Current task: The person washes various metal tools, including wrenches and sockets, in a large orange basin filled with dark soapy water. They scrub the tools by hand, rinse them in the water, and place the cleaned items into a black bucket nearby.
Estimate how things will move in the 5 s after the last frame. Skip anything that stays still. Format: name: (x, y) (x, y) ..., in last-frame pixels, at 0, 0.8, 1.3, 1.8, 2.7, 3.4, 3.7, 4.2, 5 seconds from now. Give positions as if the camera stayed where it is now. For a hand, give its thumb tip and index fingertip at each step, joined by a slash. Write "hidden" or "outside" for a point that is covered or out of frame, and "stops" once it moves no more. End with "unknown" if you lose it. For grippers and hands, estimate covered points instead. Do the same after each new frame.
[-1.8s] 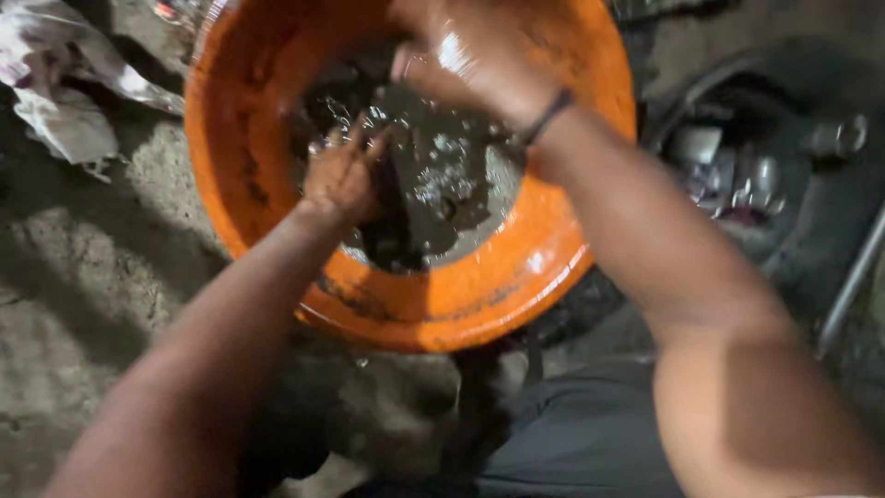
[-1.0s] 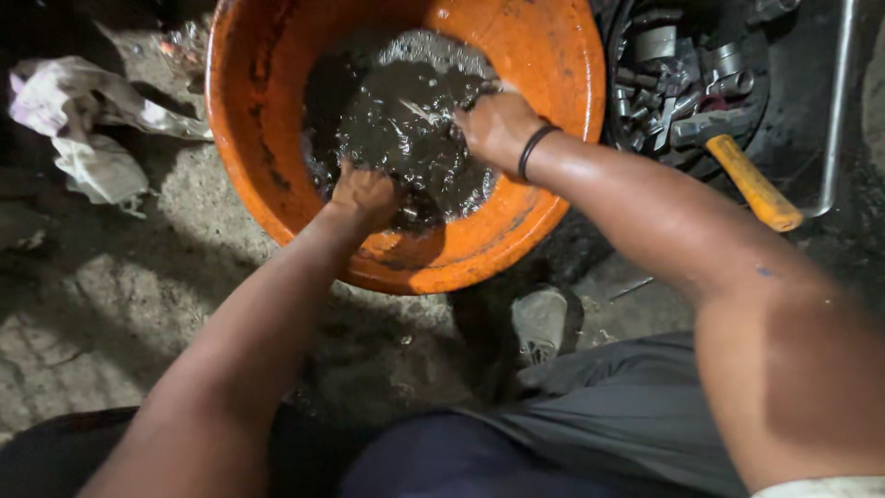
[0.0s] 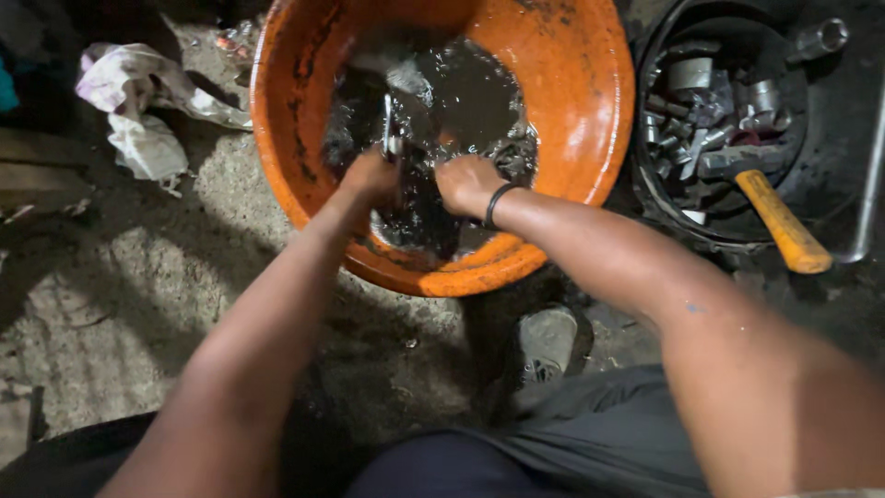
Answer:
bunch of steel wrenches: (390, 130) (432, 163) (452, 175) (459, 176) (390, 85) (478, 112) (460, 139) (483, 117) (481, 30)
left hand: (395, 165)/(395, 171) (446, 221)/(439, 220) (436, 221)/(437, 223) (434, 214)/(439, 213) (400, 119)/(406, 118) (441, 81)/(453, 72) (397, 89)/(399, 95) (406, 155)/(395, 148) (425, 149)/(417, 89)
right hand: (452, 187)/(452, 182) (465, 209)/(463, 192) (483, 232)/(477, 215) (476, 235)/(477, 220) (462, 170)/(446, 148) (461, 110)/(461, 87) (443, 144)/(443, 127) (490, 124)/(492, 116) (468, 76)/(468, 47)

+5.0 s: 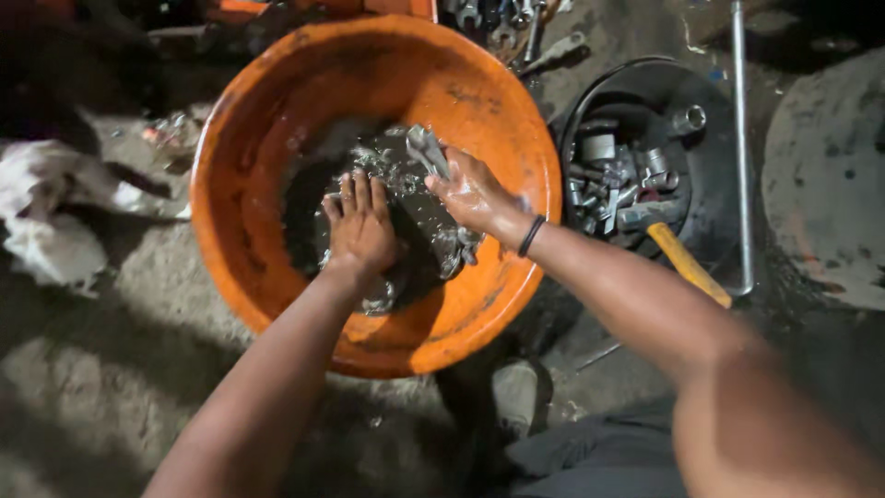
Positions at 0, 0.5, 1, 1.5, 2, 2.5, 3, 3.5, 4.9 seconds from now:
bunch of steel wrenches: (442, 177) outside outside outside outside hidden hidden hidden hidden
left hand: (383, 230)/(371, 177) (389, 209)/(380, 175) (395, 208)/(384, 168) (396, 214)/(381, 165) (404, 225)/(374, 169) (391, 266)/(348, 227) (423, 287)/(414, 286) (453, 250)/(444, 235) (461, 190)/(464, 203)
right hand: (423, 176)/(420, 150) outside outside outside (427, 11)/(429, 12) (378, 218)/(360, 165) (420, 262)/(424, 258) (459, 237)/(455, 234) (565, 144)/(574, 144)

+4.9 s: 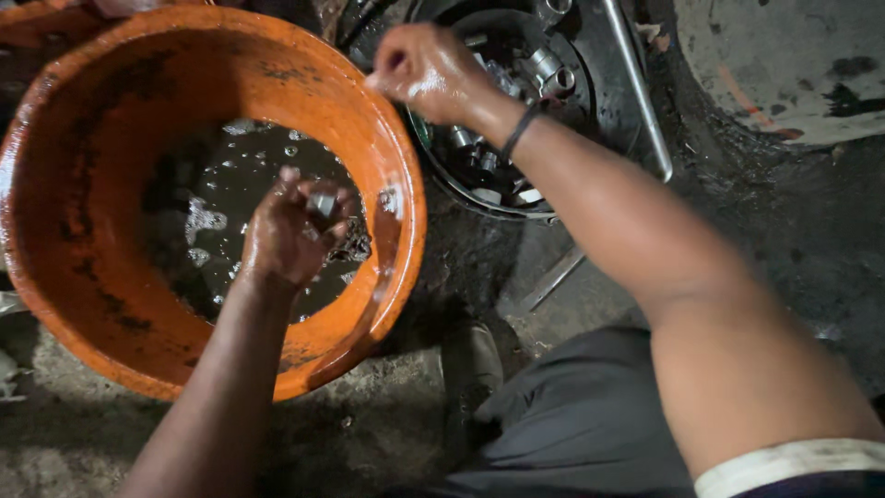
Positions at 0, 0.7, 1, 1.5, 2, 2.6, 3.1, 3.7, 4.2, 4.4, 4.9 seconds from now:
dark scrubbing rag: (351, 242) (351, 242) (351, 242) (310, 199) (240, 236) (277, 172) (306, 180) (284, 296) (236, 210) (249, 232) (280, 236)
green-handled screwdriver: hidden (415, 79) (351, 151) (268, 248) hidden hidden (263, 225) (220, 265) (263, 258) (221, 243) (200, 232)
small steel socket: (322, 206) (294, 244) hidden hidden hidden hidden hidden hidden hidden hidden hidden
left hand: (295, 189)/(309, 200) (308, 244)/(296, 236) (301, 192)/(307, 187) (246, 238)/(258, 230) (286, 235)/(286, 221) (256, 222)/(261, 211) (279, 221)/(288, 219) (137, 217)/(185, 204) (208, 211)/(224, 199) (186, 211)/(210, 200) (189, 208)/(188, 193)
right hand: (380, 91)/(392, 86) (402, 40)/(412, 28) (285, 168)/(291, 166) (327, 222)/(308, 206) (244, 246)/(226, 215) (263, 134)/(282, 149) (269, 148)/(285, 172) (275, 321)/(261, 296) (226, 233)/(220, 207) (257, 275)/(243, 249) (255, 255)/(254, 248)

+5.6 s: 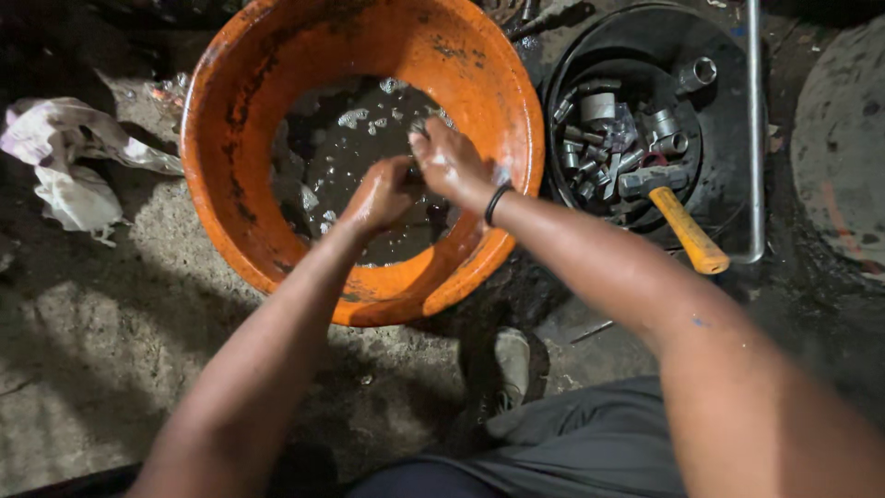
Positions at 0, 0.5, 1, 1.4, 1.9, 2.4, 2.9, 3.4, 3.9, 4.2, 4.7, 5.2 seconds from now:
dark scrubbing rag: (422, 138) (438, 161) (453, 181) stops
green-handled screwdriver: (369, 135) (375, 126) outside hidden hidden hidden hidden hidden hidden hidden hidden hidden
small steel socket: hidden hidden hidden hidden hidden hidden (612, 163) (449, 222) hidden hidden hidden hidden
left hand: (420, 179)/(421, 165) (340, 69)/(383, 104) (421, 177)/(386, 104) (412, 164)/(396, 121) (420, 167)/(407, 131) (434, 212)/(428, 156) (405, 222)/(403, 212) (424, 205)/(431, 225) (427, 247)/(424, 235) (419, 241)/(416, 233) (431, 206)/(424, 203) (431, 235)/(424, 203)
right hand: (412, 136)/(426, 137) (401, 149)/(411, 163) outside outside outside (611, 191)/(613, 177) (610, 157)/(621, 157) (454, 202)/(452, 202) (582, 181)/(584, 182) (597, 158)/(602, 165) (470, 165)/(472, 163) (626, 120)/(640, 101)

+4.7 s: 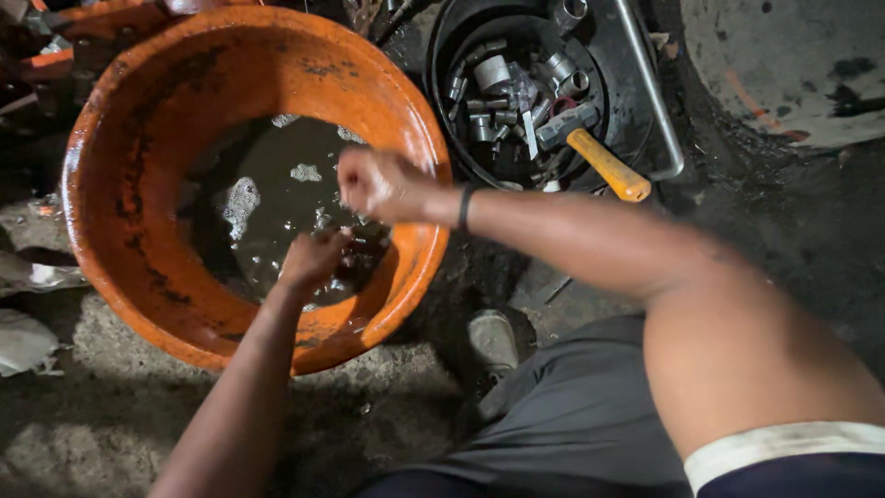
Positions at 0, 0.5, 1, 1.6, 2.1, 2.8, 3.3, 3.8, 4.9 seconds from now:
wide pale metal socket: (491, 73) (489, 63) (473, 54) (448, 40) hidden hidden hidden hidden hidden
large deep steel socket: (571, 11) (571, 11) (560, 1) (442, 134) (340, 249) (340, 246) (341, 247) (341, 255) hidden
handful of steel sockets: (483, 125) (483, 125) (483, 125) (483, 125) (483, 125) (486, 117) (487, 112) (370, 252) hidden
thin flat metal blade: (530, 134) (530, 134) (530, 134) (530, 134) (530, 134) (530, 134) (530, 134) (530, 134) (354, 236)
left hand: (347, 233)/(342, 231) (360, 260)/(343, 231) (362, 258)/(343, 233) (350, 259)/(344, 234) (358, 272)/(349, 241) (357, 269)/(340, 227) (356, 268)/(339, 228) (350, 281)/(347, 244) (369, 261)/(336, 227)
right hand: (350, 188)/(353, 184) (500, 66)/(505, 41) (556, 8)/outside (471, 27)/(470, 39) (368, 161)/(371, 154) (488, 117)/(487, 113) (475, 100)/(470, 86) (354, 260)/(345, 246) (507, 101)/(522, 93)

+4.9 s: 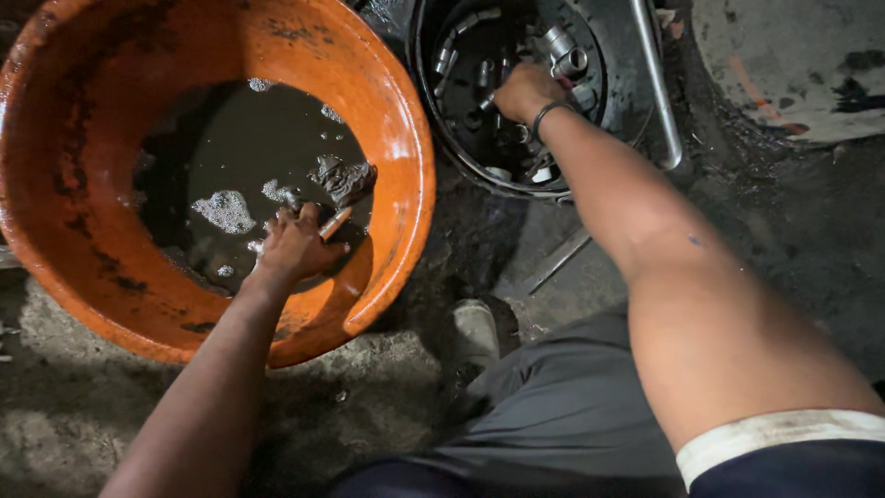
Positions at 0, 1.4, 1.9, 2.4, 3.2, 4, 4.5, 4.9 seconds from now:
yellow-handled hammer: hidden hidden hidden (611, 158) (602, 137) stops
long L-shaped steel bar: (653, 66) (653, 66) (653, 66) (653, 66) (673, 38) (676, 67) stops
right hand: (501, 93)/(517, 85) (552, 149)/(551, 143) (540, 141)/(545, 137) (549, 139)/(545, 134) (649, 67)/(664, 48) (511, 116)/(522, 82) (507, 105)/(506, 83) (495, 111)/(498, 92)

